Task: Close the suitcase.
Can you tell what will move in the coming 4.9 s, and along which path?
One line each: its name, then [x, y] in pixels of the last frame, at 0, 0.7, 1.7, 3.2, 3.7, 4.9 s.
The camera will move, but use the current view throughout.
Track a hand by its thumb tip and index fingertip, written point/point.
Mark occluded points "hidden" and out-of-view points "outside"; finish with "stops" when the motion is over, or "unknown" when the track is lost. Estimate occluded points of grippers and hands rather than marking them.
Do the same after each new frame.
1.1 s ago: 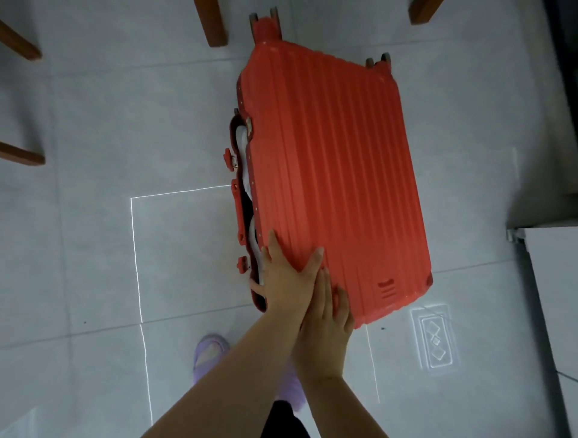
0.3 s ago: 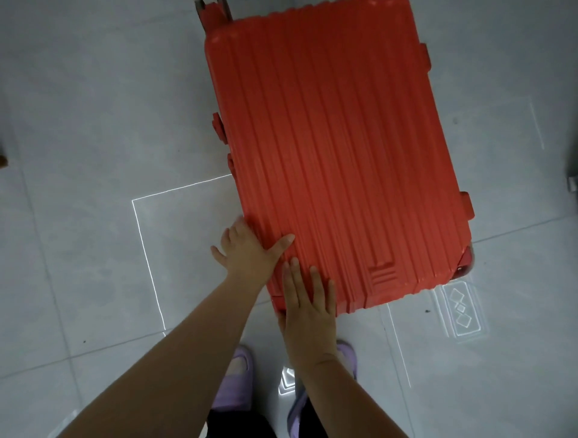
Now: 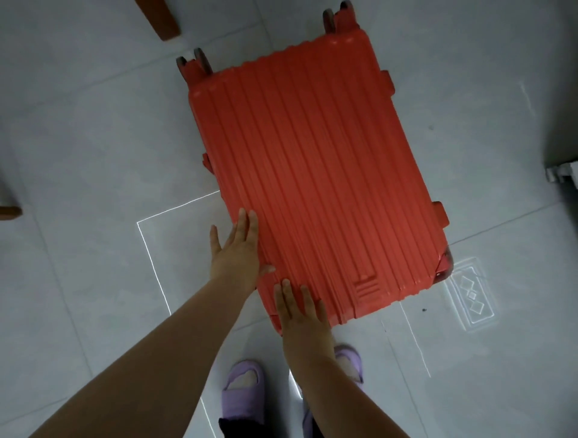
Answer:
red hard-shell suitcase: [321, 176] [314, 163] [299, 181] [292, 184] stops
left hand: [275, 261]/[249, 208] [219, 212]/[266, 203] [208, 171]/[248, 182] [215, 168]/[241, 169] [212, 171]/[242, 173] [204, 183]/[246, 169]
right hand: [275, 349]/[284, 279] [256, 321]/[286, 278] [251, 270]/[288, 289] [253, 270]/[290, 289] [240, 270]/[264, 311] [232, 261]/[268, 247]

